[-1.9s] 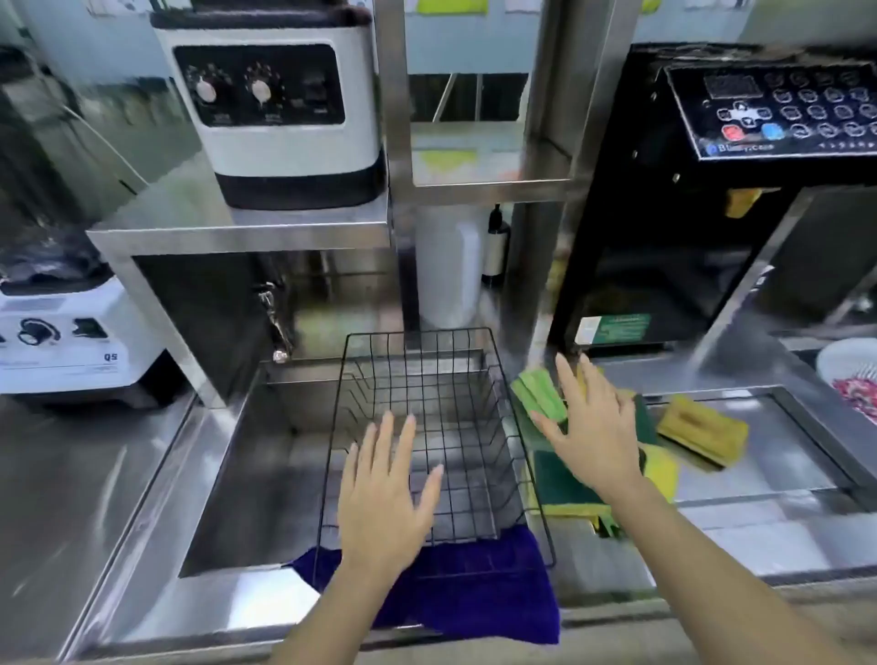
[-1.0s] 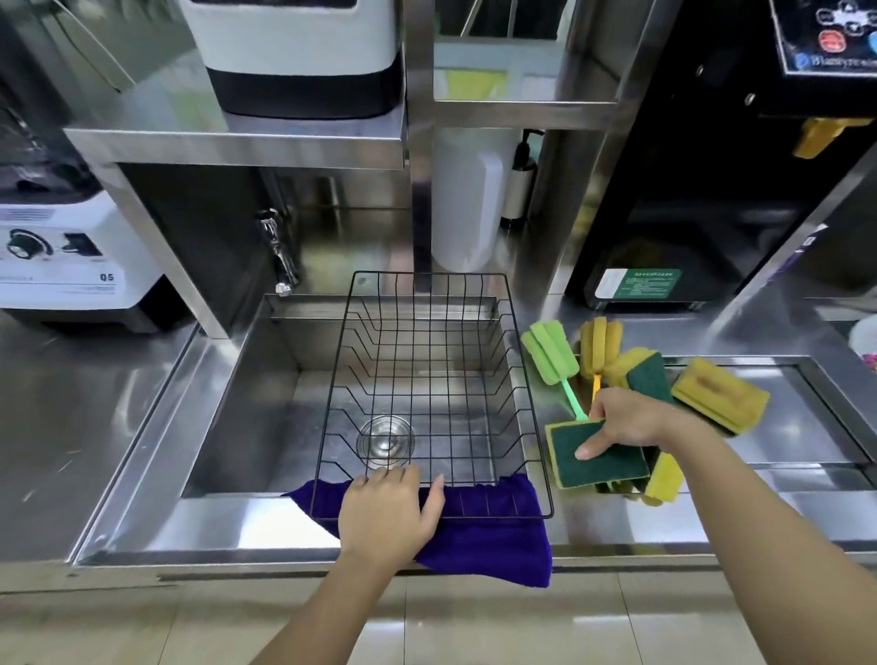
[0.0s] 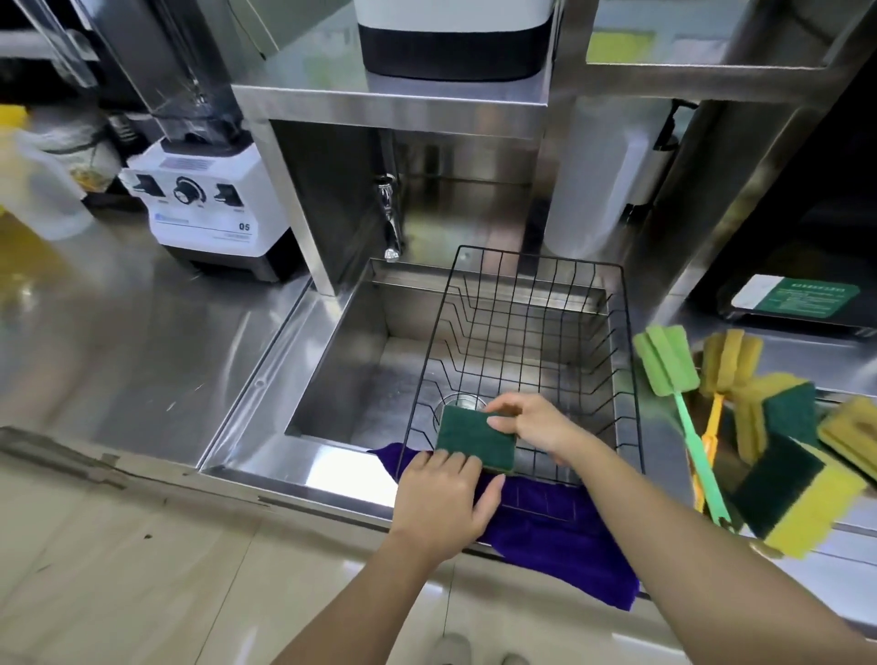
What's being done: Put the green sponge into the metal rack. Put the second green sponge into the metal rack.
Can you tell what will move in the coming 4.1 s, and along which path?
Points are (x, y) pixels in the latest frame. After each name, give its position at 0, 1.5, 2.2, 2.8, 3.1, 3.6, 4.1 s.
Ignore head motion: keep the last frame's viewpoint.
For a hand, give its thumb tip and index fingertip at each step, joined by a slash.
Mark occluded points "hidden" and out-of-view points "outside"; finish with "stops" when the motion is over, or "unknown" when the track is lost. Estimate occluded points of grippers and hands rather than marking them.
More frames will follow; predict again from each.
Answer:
dark green and yellow sponge: (798, 496) outside (497, 367) (481, 385) stops
left hand: (495, 471)/(466, 485) (620, 506)/(568, 498) (522, 470)/(483, 478) (523, 473)/(489, 474) (563, 485)/(526, 479) (646, 509)/(604, 489) (641, 512)/(592, 491)
right hand: (491, 420)/(482, 415) outside (518, 362)/(539, 366) (499, 392)/(509, 388) (531, 372)/(541, 361) (745, 410)/(833, 385) (749, 438)/(805, 446)

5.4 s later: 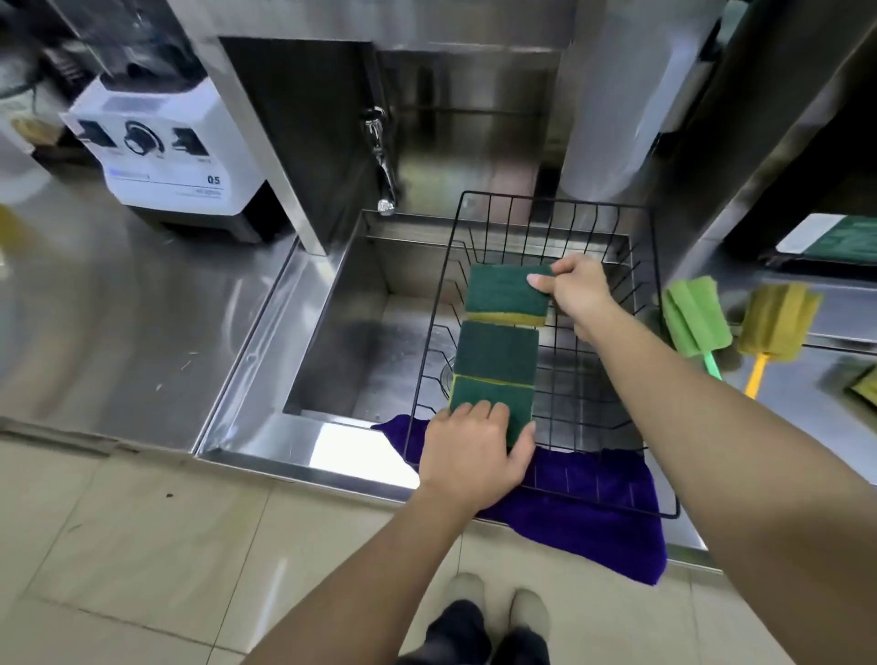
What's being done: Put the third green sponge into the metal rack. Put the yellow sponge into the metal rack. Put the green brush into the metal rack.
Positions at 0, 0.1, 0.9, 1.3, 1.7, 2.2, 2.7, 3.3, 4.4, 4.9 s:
stained yellow sponge with green pad: (865, 387) (865, 387) (865, 387) (865, 387) outside (778, 365) (765, 260) (548, 232) (512, 264) (516, 263)
left hand: (527, 419)/(494, 437) (526, 420)/(493, 436) (525, 424)/(495, 441) (622, 463)/(571, 469) (664, 474)/(622, 466) (626, 464)/(584, 471) (650, 459)/(608, 471) (525, 408)/(503, 433) (521, 412)/(505, 438) (552, 421)/(519, 434)
right hand: (526, 275)/(547, 270) (520, 281)/(539, 277) (538, 301)/(556, 287) (729, 297)/(724, 282) outside (774, 401)/(859, 375) (778, 282)/(845, 281) (584, 256)/(584, 213) (522, 293)/(527, 268) (670, 266)/(672, 246)

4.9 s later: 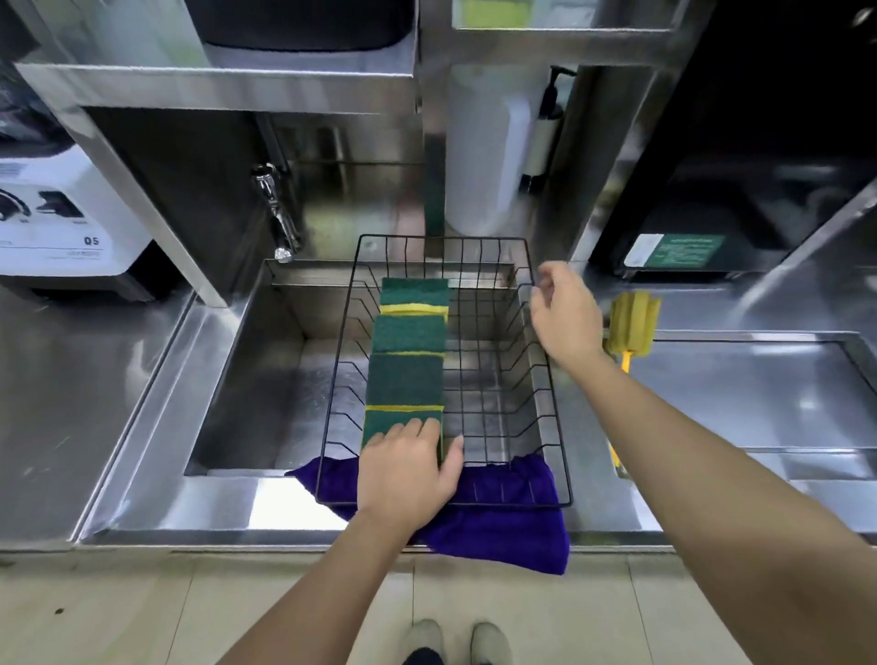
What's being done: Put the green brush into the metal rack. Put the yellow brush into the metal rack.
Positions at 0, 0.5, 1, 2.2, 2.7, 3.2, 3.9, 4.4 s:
green sponge brush: (589, 364) (591, 367) (577, 290) (462, 364) stops
yellow sponge brush: (625, 363) (625, 363) (625, 363) (625, 363) (625, 363) (645, 339) (503, 333) (489, 363)
left hand: (457, 436)/(430, 455) (513, 471)/(481, 480) (518, 469)/(482, 480) (494, 457)/(461, 452) (560, 477)/(519, 461) (555, 480)/(508, 482) (515, 469)/(478, 483) (512, 469)/(483, 475)
right hand: (539, 286)/(540, 269) (593, 385)/(601, 385) (558, 298)/(566, 316) (498, 341)/(491, 350) (627, 386)/(649, 388) (623, 367)/(629, 383) (481, 370)/(491, 377) (485, 415)/(489, 441)

